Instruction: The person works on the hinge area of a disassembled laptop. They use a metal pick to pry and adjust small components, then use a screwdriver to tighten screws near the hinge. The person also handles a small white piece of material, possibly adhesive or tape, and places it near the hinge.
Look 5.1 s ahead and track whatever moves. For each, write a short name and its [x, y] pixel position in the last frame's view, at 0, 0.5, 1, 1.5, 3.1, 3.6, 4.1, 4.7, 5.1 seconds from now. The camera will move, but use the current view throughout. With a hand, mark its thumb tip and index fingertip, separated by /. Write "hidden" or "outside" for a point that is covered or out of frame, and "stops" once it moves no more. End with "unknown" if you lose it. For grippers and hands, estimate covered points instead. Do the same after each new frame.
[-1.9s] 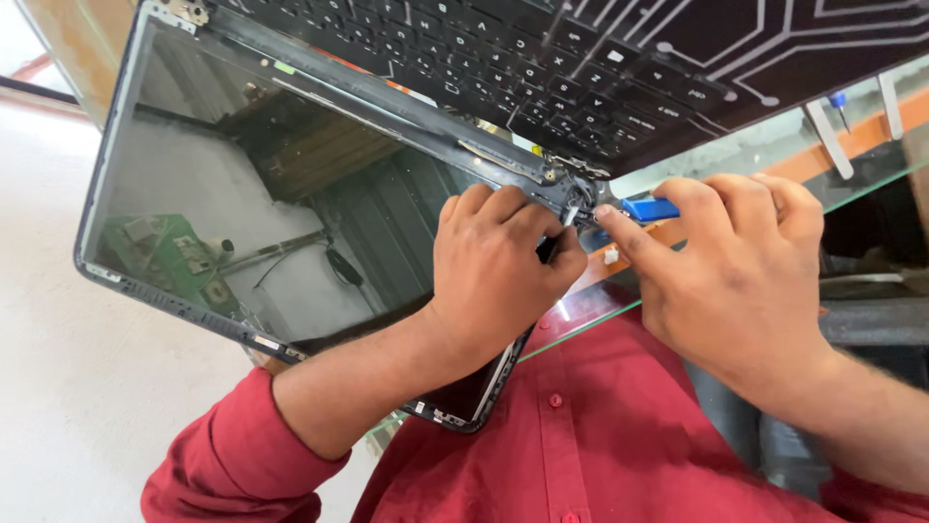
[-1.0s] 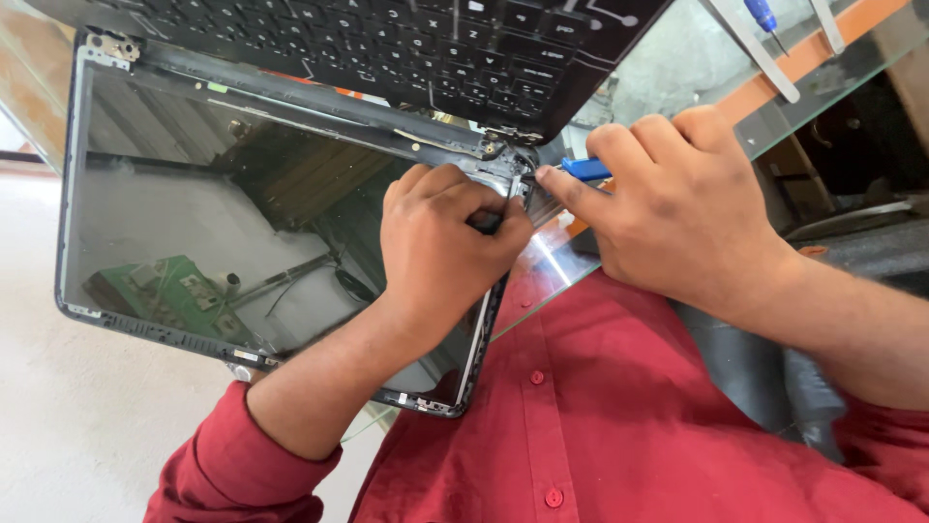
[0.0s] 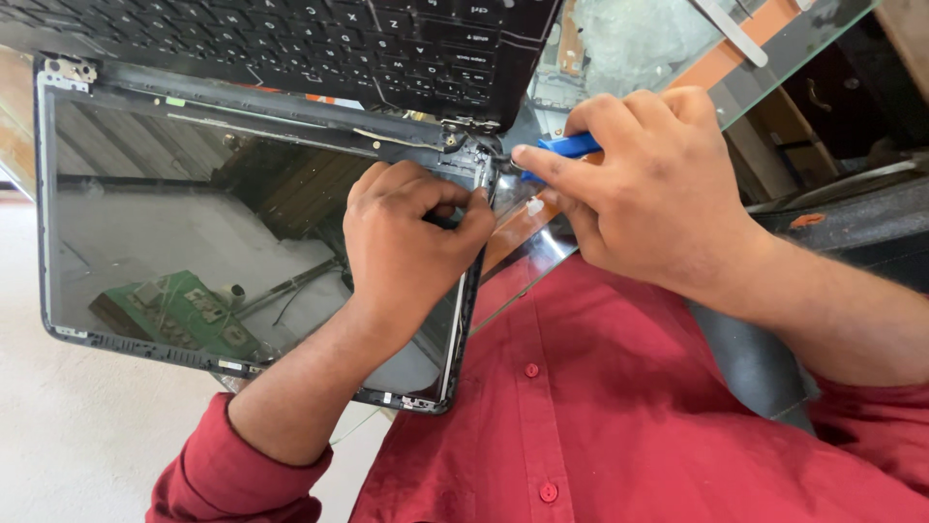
blue-handled cutting pliers: [569, 147] [542, 154] [573, 156] [574, 210] hidden hidden hidden outside hidden
left hand: [477, 197]/[464, 205] [472, 202]/[462, 211] [473, 202]/[462, 213] [507, 235]/[480, 195] [757, 203]/[742, 219] [476, 201]/[475, 179] [463, 220]/[459, 192] [464, 231]/[469, 178] [464, 229]/[465, 181]
right hand: [559, 189]/[520, 158] [539, 198]/[505, 166] [551, 190]/[520, 151] [570, 234]/[539, 195] unknown

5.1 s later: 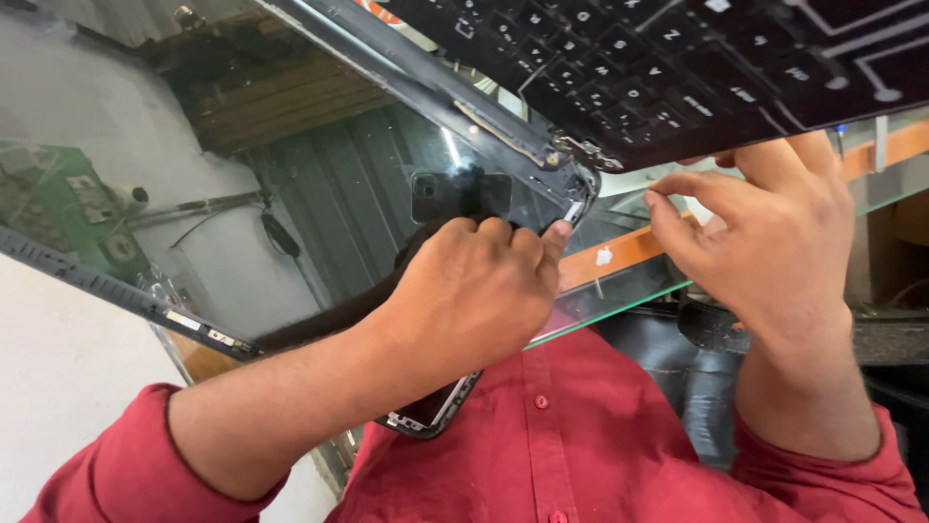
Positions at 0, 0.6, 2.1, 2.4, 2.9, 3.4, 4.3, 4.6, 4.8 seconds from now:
tiny brass threaded insert: hidden [600, 251] [610, 297] [607, 288] [613, 291] [625, 305] [644, 329] [636, 326] [621, 314]
left hand: [534, 273]/[553, 224] [579, 292]/[592, 263] [595, 314]/[586, 296] [586, 306]/[590, 287] [588, 305]/[591, 285] [590, 321]/[596, 303] [609, 383]/[589, 368] [616, 350]/[622, 332] [603, 335]/[599, 323]
right hand: [654, 192]/[662, 186] [611, 255]/[617, 249] [615, 307]/[622, 305] [613, 294]/[624, 296] [617, 293]/[626, 292] [626, 312]/[632, 314] [659, 326]/[647, 339] [637, 322]/[635, 329] [624, 309]/[633, 315]

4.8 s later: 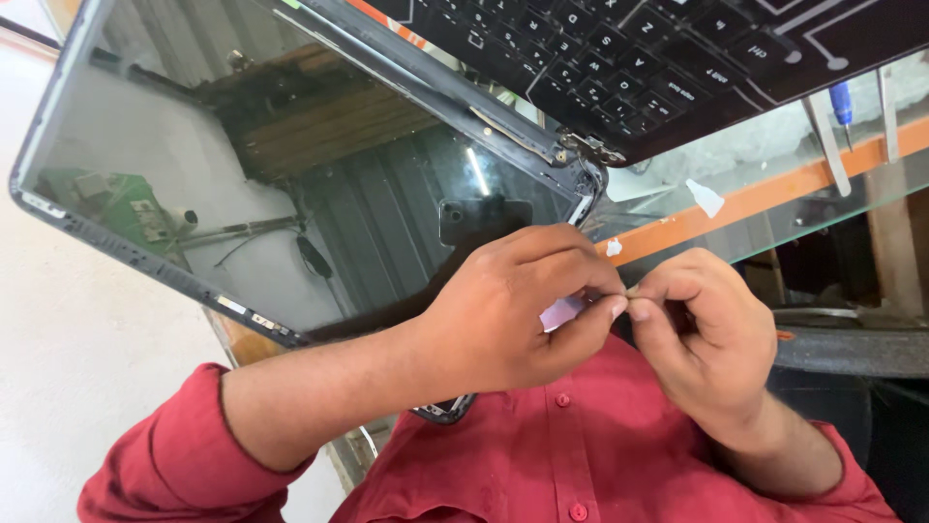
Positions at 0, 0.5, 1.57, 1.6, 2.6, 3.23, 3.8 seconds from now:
tiny brass threaded insert: [630, 292] [620, 293] hidden hidden [633, 306] [590, 191] [580, 184]
left hand: [610, 306]/[605, 294] [598, 302]/[604, 286] [595, 313]/[593, 313] [595, 311]/[594, 313] [616, 316]/[619, 304] [557, 262]/[566, 208] [578, 292]/[565, 202]
right hand: [635, 293]/[644, 298] [617, 291]/[639, 278] [588, 305]/[624, 304] [589, 303]/[625, 304] [634, 299]/[649, 296] [604, 193]/[615, 192] [599, 196]/[606, 189]

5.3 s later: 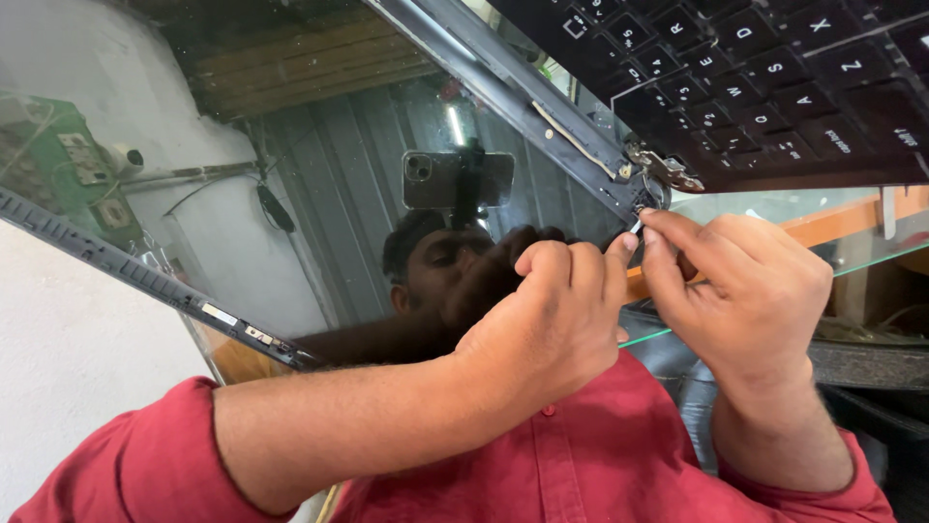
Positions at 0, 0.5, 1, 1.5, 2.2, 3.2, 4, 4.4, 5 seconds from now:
small white tapered piece of material: [761, 237] [761, 237] [761, 237] [761, 237] [787, 227] [801, 194] hidden hidden [804, 197]
left hand: [590, 310]/[611, 232] [610, 320]/[618, 232] [604, 323]/[616, 231] [631, 280]/[610, 264] [663, 248]/[651, 223] [676, 245]/[657, 237] [664, 253]/[643, 254] [669, 259]/[642, 264] [658, 266]/[635, 267]
right hand: [651, 226]/[649, 213] [652, 225]/[651, 216] [654, 224]/[658, 219] [823, 252]/[835, 242] [797, 223]/[822, 212] [793, 197]/[818, 189] [673, 244]/[666, 211] [663, 238]/[661, 207] [658, 242]/[675, 216]

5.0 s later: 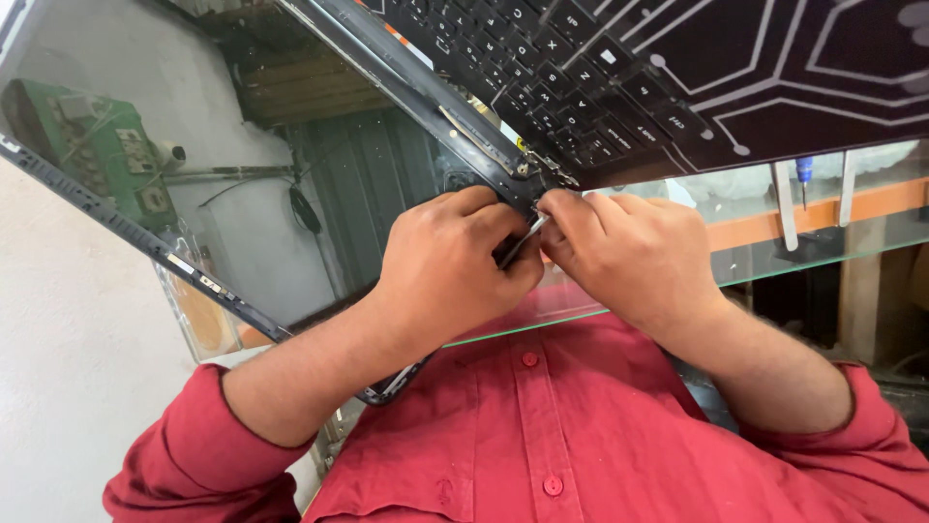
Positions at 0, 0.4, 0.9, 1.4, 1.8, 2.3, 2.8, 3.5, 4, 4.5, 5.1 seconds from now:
small white tapered piece of material: [678, 193] [678, 193] [678, 193] [614, 228] [570, 210] [562, 211] [561, 217] [561, 219] [669, 237] stops
left hand: [529, 244]/[511, 245] [531, 237]/[501, 245] [526, 244]/[507, 244] [512, 239]/[504, 234] [518, 242]/[502, 238] [517, 237]/[500, 237] [518, 239]/[500, 237] [514, 239]/[500, 240] [513, 247]/[506, 245] [509, 245]/[490, 243] [512, 249]/[498, 244]
right hand: [547, 229]/[557, 205] [715, 170]/[737, 192] [696, 211]/[714, 197] [621, 230]/[637, 221] [573, 213]/[578, 202] [566, 214]/[571, 201] [564, 216]/[570, 203] [567, 220]/[573, 207] [678, 250]/[698, 233] [791, 172]/[804, 153] [848, 135]/[864, 123]

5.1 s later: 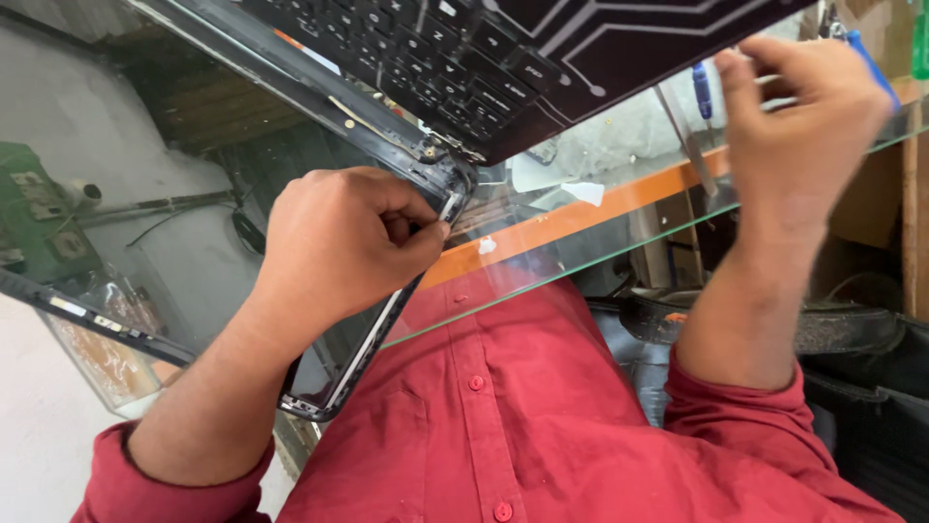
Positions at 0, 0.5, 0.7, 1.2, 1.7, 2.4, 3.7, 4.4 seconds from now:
curved-tip metal tweezers: [685, 134] [719, 135] [732, 136] [774, 137] [731, 190] [722, 193] [677, 244] [655, 269]
right hand: [732, 73]/[743, 59] [692, 75]/[702, 50] [762, 90]/[763, 75] [780, 169]/[770, 139] [672, 150]/[682, 132] [659, 149]/[661, 138] [600, 191]/[598, 182] [579, 237]/[585, 223]

